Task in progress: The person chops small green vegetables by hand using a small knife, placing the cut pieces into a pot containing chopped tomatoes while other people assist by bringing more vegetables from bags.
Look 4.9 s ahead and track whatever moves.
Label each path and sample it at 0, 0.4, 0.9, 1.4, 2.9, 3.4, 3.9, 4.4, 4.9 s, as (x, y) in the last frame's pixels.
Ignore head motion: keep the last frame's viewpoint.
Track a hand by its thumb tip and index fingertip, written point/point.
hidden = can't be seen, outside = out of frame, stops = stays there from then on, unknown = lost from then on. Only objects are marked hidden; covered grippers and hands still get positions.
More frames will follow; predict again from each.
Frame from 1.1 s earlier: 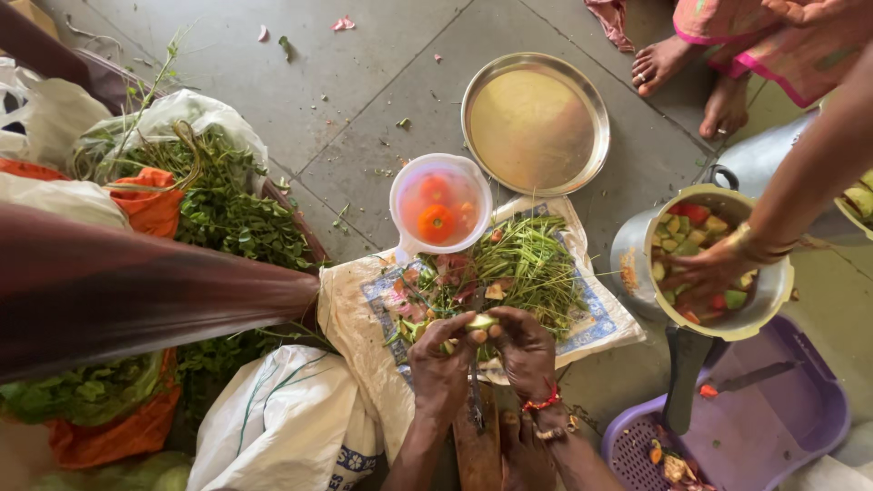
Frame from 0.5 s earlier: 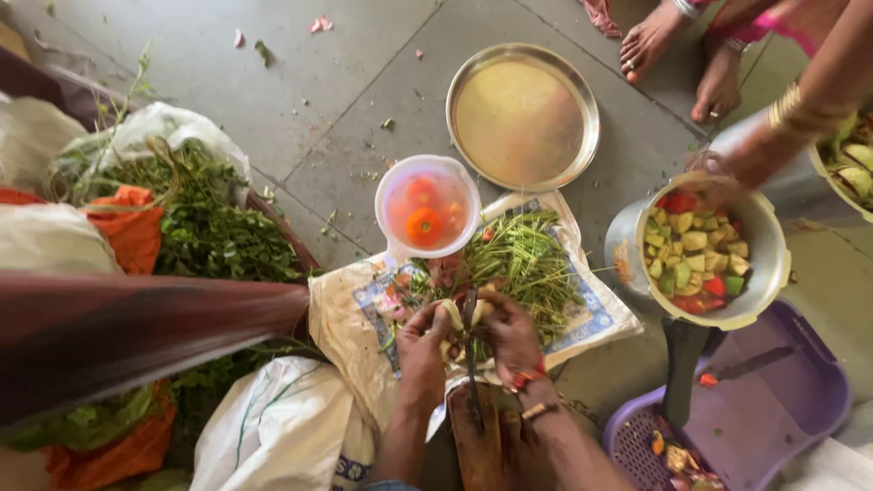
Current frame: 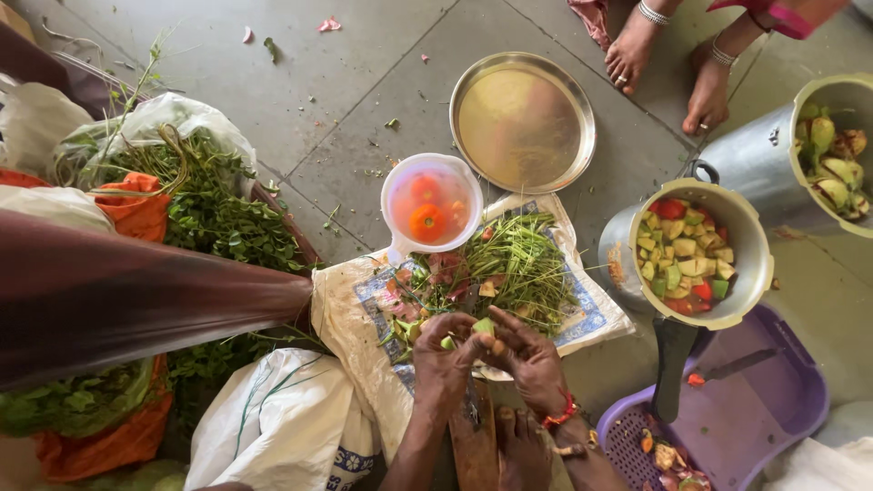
small green eggplant piece: (483, 329) (499, 345) (486, 349) hidden (493, 351) (486, 350) (497, 343) (677, 278) hidden
small green eggplant piece: hidden hidden hidden hidden hidden hidden (415, 329) (401, 366) (426, 339)
left hand: (492, 338)/(478, 327) (488, 362)/(491, 330) (488, 359)/(486, 332) (494, 358)/(487, 350) (476, 371)/(487, 343) (477, 367)/(481, 349) (418, 335)/(405, 317) (409, 336)/(415, 315) (415, 324)/(421, 302)
right hand: (490, 346)/(488, 314) (510, 336)/(489, 331) (499, 339)/(485, 342) (497, 346)/(484, 366) (494, 351)/(485, 344) (484, 358)/(475, 349) (499, 356)/(485, 335) (660, 274)/(677, 247) (454, 391)/(450, 354)

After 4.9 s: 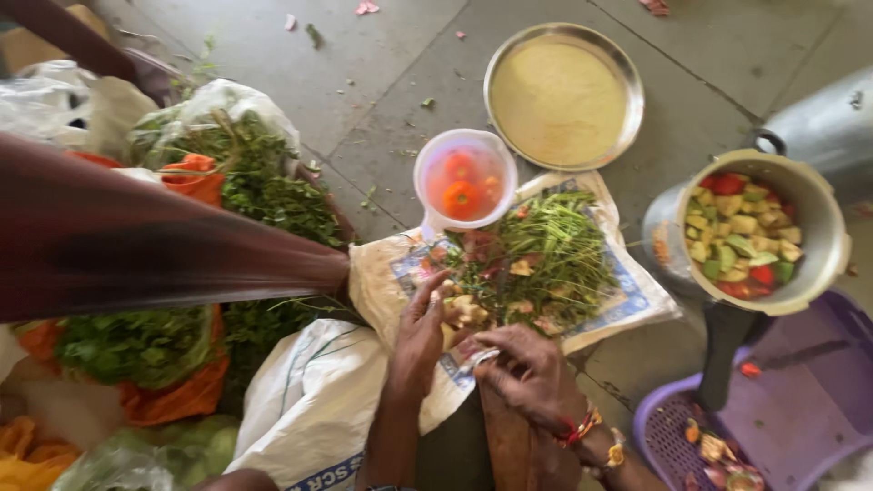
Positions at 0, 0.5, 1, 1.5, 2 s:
small green eggplant piece: (452, 311) (492, 309) (503, 279) (497, 311) (495, 292)
left hand: (440, 296)/(447, 275) (482, 312)/(481, 299) (490, 278)/(490, 272) (476, 298)/(478, 289) (493, 294)/(492, 286)
right hand: (477, 362)/(474, 326) (497, 319)/(492, 298) (506, 280)/(498, 273) (503, 319)/(504, 297) (504, 292)/(502, 281)

